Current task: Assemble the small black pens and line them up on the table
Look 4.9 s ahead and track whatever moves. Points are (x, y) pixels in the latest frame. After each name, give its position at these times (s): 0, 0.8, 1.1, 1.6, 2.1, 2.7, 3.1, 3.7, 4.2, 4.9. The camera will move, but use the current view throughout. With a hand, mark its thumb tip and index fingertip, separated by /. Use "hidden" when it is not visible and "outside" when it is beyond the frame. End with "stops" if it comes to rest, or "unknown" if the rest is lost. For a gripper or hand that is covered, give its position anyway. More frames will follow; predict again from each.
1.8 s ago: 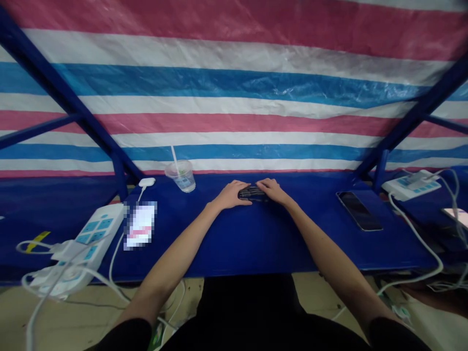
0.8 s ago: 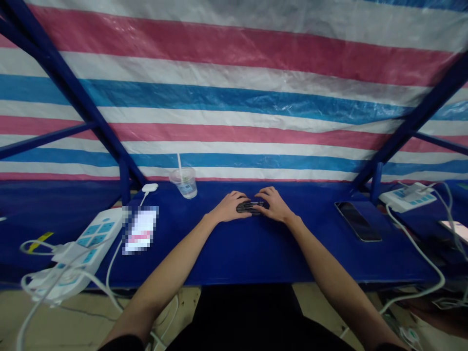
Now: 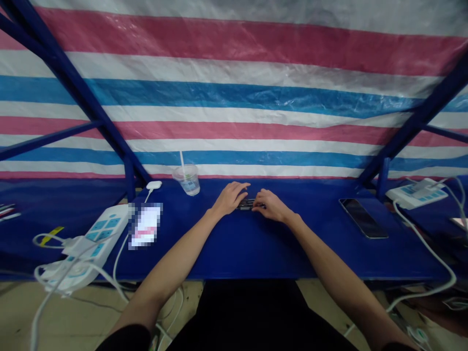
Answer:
left hand: (247, 193)/(251, 187) (250, 195)/(247, 201) (251, 197)/(251, 194) stops
right hand: (253, 208)/(254, 209) (256, 198)/(253, 200) (258, 196)/(253, 196) (256, 198)/(251, 199) stops

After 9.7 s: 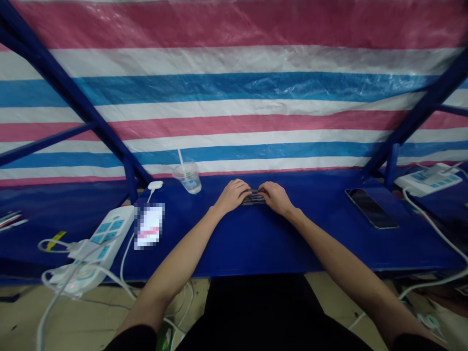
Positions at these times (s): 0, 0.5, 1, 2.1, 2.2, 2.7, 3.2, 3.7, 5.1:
right hand: (260, 192)/(259, 193) (259, 192)/(259, 195) (260, 192)/(259, 194) (275, 171)/(266, 182) (275, 172)/(267, 183) (266, 183)/(264, 184) (261, 191)/(258, 191) (253, 208)/(255, 204) (260, 192)/(257, 192)

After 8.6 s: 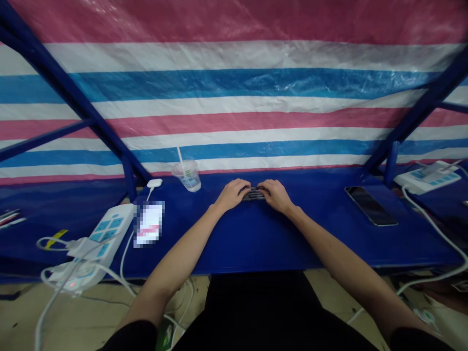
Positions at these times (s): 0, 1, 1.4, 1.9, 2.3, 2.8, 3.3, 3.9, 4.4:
right hand: (260, 190)/(256, 190) (260, 190)/(256, 190) (260, 190)/(257, 190) (259, 191)/(256, 190) (260, 189)/(255, 189) (266, 184)/(261, 184) (267, 183)/(262, 183) (262, 190)/(260, 191) (260, 192)/(258, 192)

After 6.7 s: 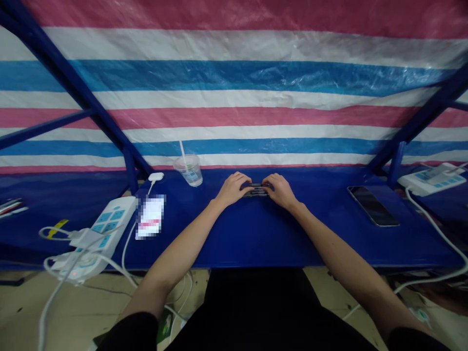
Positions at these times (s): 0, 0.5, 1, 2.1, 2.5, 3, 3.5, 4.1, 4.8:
left hand: (253, 187)/(252, 184) (252, 185)/(252, 184) (253, 185)/(253, 186) (250, 180)/(249, 179) (251, 182)/(251, 181) (247, 181)/(246, 179) (244, 182)/(243, 183) (254, 197)/(254, 186) (251, 186)/(254, 183)
right hand: (264, 186)/(263, 186) (263, 186)/(261, 187) (265, 185)/(263, 186) (281, 164)/(269, 173) (282, 163)/(273, 175) (268, 178)/(268, 177) (268, 182)/(263, 182) (257, 199)/(255, 184) (257, 199)/(258, 194)

